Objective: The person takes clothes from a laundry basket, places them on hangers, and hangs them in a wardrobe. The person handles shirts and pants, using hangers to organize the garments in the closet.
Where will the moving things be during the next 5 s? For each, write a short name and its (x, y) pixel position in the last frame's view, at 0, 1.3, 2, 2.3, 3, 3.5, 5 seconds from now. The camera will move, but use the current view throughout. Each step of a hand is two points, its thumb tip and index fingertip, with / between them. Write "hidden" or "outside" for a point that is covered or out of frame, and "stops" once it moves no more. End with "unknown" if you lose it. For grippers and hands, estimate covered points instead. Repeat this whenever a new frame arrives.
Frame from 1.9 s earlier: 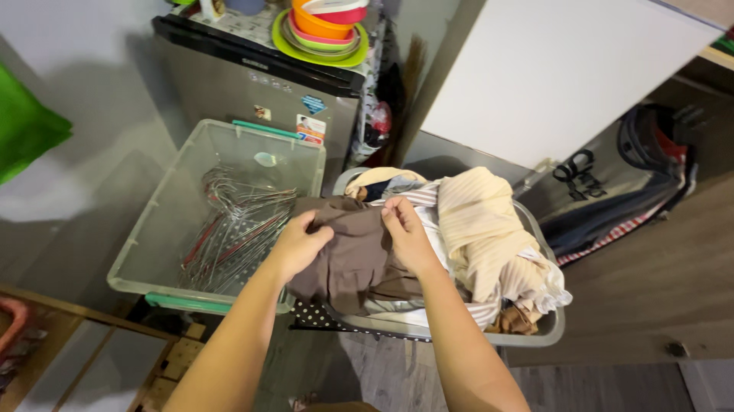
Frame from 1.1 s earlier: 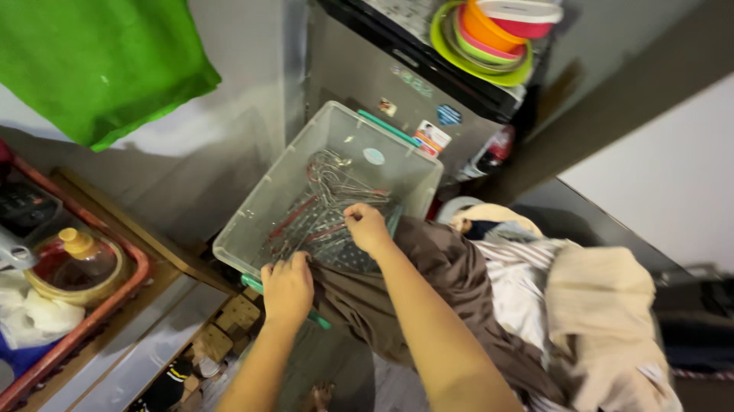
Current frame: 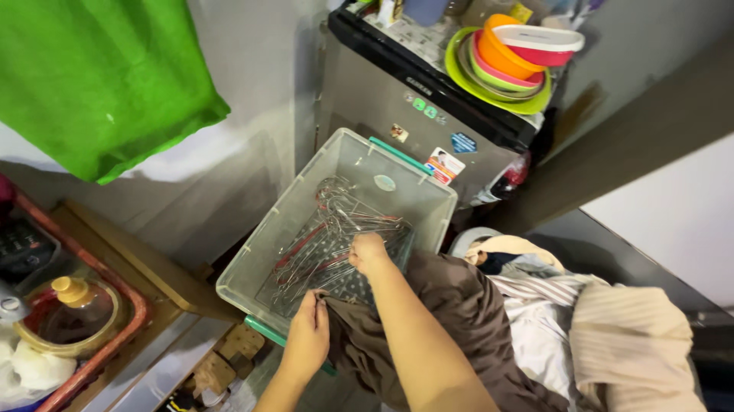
brown long-sleeved shirt: (447, 320) (457, 329) (439, 301) (439, 301) (448, 305) (452, 312) outside
silver wire hanger: hidden (540, 208) outside outside (574, 366) (624, 376) outside
silver wire hanger: hidden (556, 228) outside outside (605, 392) (660, 398) outside
left hand: (323, 305)/(323, 296) (462, 266)/(458, 281) (535, 338)/(516, 343) (549, 359)/(528, 331) (541, 346)/(533, 333) (517, 379)/(466, 308) outside
right hand: (353, 238)/(354, 241) (596, 261)/(593, 259) outside outside (577, 372)/(589, 384) (604, 379)/(604, 376) outside

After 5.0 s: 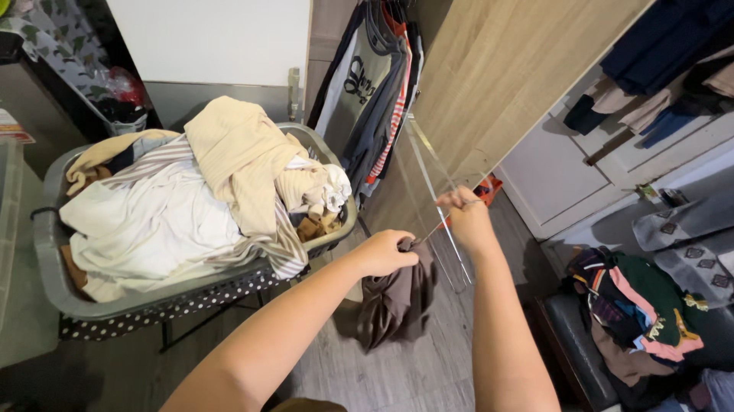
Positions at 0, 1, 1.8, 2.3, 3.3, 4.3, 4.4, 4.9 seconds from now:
brown long-sleeved shirt: (396, 295) (320, 268) (322, 248) (324, 242) (430, 233) (420, 195) (417, 182) (399, 145)
silver wire hanger: (442, 206) (320, 148) (321, 145) (322, 118) (478, 209) (474, 126) (463, 114) (459, 88)
silver wire hanger: (436, 212) (245, 156) (252, 171) (250, 172) (227, 183) stops
left hand: (413, 257)/(411, 241) (329, 222)/(327, 217) (320, 197)/(311, 193) (310, 192)/(300, 187) (459, 184)/(463, 171) (482, 103)/(469, 102) (467, 102)/(450, 98) (424, 94)/(424, 92)
right hand: (450, 203)/(457, 208) (305, 125)/(317, 134) (311, 131)/(326, 142) (300, 88)/(305, 97) (467, 217)/(479, 228) (449, 148)/(463, 151) (445, 138)/(454, 141) (465, 93)/(459, 111)

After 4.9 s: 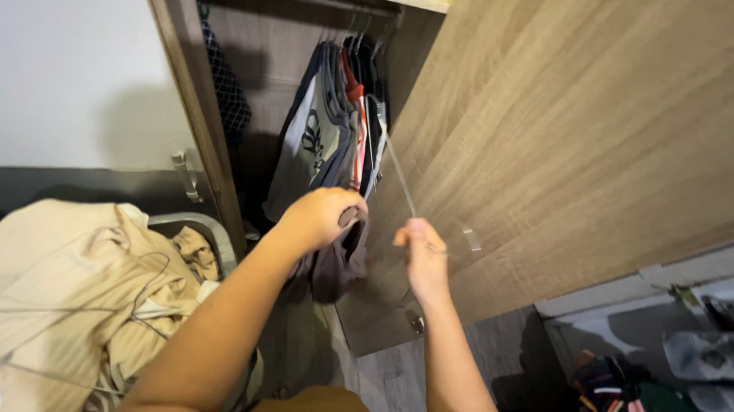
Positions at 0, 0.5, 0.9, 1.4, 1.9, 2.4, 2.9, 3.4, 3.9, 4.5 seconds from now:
brown long-sleeved shirt: (333, 261) (323, 239) (292, 247) (285, 219) (298, 233) (314, 262) (302, 245) (308, 243) (301, 253) (300, 241)
silver wire hanger: (411, 212) (478, 171) (382, 171) (337, 213) (340, 210) (336, 201) (336, 182) (336, 183) (330, 207) (352, 187)
left hand: (359, 216)/(362, 210) (356, 185)/(358, 176) (311, 155)/(318, 147) (306, 138)/(312, 132) (249, 140)/(260, 131) (287, 165)/(293, 156) (259, 155)/(262, 147) (254, 161)/(261, 152) (258, 155)/(266, 152) (243, 166)/(241, 152)
right hand: (417, 222)/(407, 243) (487, 209)/(451, 234) (425, 183)/(402, 213) (381, 200)/(363, 226) (369, 189)/(379, 218) (329, 174)/(345, 193) (352, 153)/(355, 172) (352, 158)/(356, 174) (330, 185)/(339, 197) (366, 159)/(378, 179)

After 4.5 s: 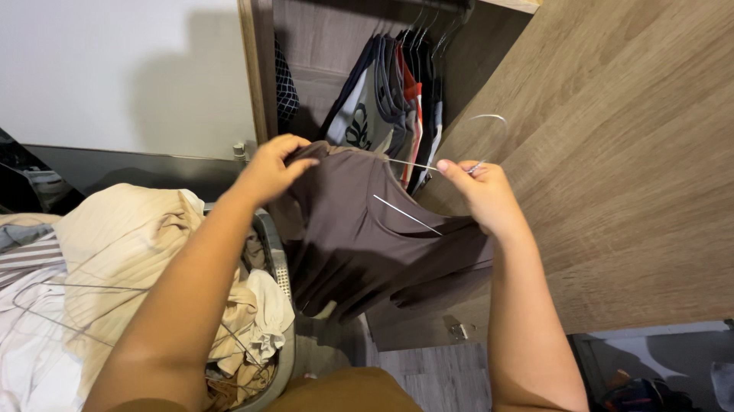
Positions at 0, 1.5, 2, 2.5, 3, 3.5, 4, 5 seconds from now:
brown long-sleeved shirt: (369, 243) (369, 245) (372, 250) (376, 238) (368, 231) (353, 249) (346, 150) (347, 130)
silver wire hanger: (424, 191) (386, 176) (380, 183) (378, 168) (385, 173) (370, 166) (383, 59) (382, 46)
left hand: (317, 165)/(315, 152) (328, 142)/(338, 136) (312, 153)/(328, 144) (310, 151)/(319, 144) (323, 142)/(332, 136) (335, 175)/(338, 154) (342, 196)/(347, 180) (365, 180)/(365, 149)
right hand: (443, 163)/(452, 184) (461, 234)/(454, 246) (464, 224)/(460, 240) (493, 208)/(499, 212) (460, 226)/(464, 221) (407, 211)/(403, 208) (404, 92)/(399, 96) (382, 131)/(385, 113)

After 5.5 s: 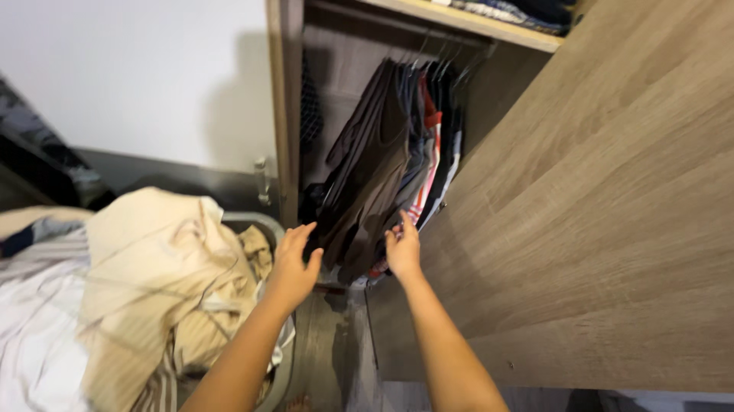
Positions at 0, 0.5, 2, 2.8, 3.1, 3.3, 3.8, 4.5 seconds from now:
silver wire hanger: (149, 303) (149, 303) (149, 303) (167, 296) (173, 293) (149, 297) (112, 340) (147, 291)
white shirt with striped sleeves: (40, 326) (40, 326) (40, 326) (40, 354) outside (27, 349) (81, 329) outside
cream ribbed garment: (155, 286) (155, 286) (155, 286) (208, 249) (186, 298) stops
left hand: (320, 250)/(313, 223) (242, 314)/(237, 290) (68, 386)/(27, 337) outside outside (21, 324)/(34, 288) (91, 349)/(22, 303) outside
right hand: (388, 232)/(401, 211) (296, 279)/(296, 269) (141, 341)/(178, 290) (259, 241)/(267, 224) (171, 291)/(204, 267) (105, 321)/(138, 267) (50, 339)/(74, 324) (182, 263)/(185, 289)

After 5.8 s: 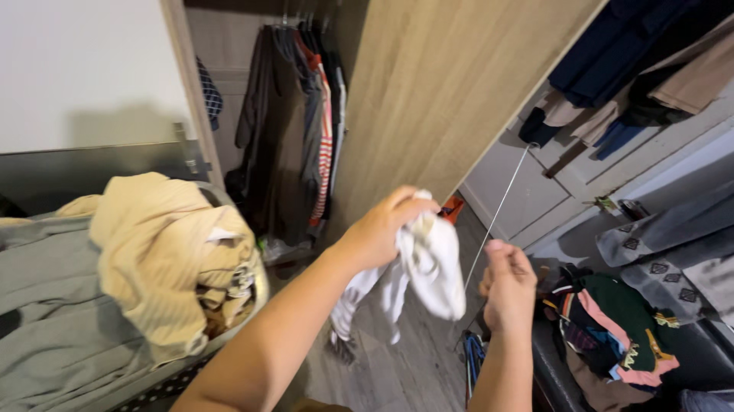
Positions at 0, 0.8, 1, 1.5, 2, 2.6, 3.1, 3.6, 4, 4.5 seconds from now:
silver wire hanger: (491, 235) (481, 244) (402, 260) (380, 240) (403, 243) (483, 249) (435, 226) (386, 219) (377, 229) (425, 214)
white shirt with striped sleeves: (413, 269) (369, 258) (343, 252) (330, 252) (347, 262) (340, 233) (341, 240) (360, 261) (352, 269) (368, 258)
left hand: (407, 233)/(436, 203) (357, 217)/(354, 210) (357, 222)/(358, 215) (325, 215)/(328, 182) (333, 192)/(328, 192) (372, 204)/(372, 199) (376, 185)/(380, 178) (317, 165)/(324, 163) (349, 197)/(349, 195) (329, 196)/(331, 188)
right hand: (492, 243)/(487, 247) (459, 243)/(465, 247) (399, 238)/(410, 252) (367, 239)/(380, 250) (382, 234)/(401, 249) (530, 249)/(485, 266) (464, 224)/(441, 249) (428, 215)/(433, 243) (378, 206)/(390, 226) (444, 195)/(447, 211)

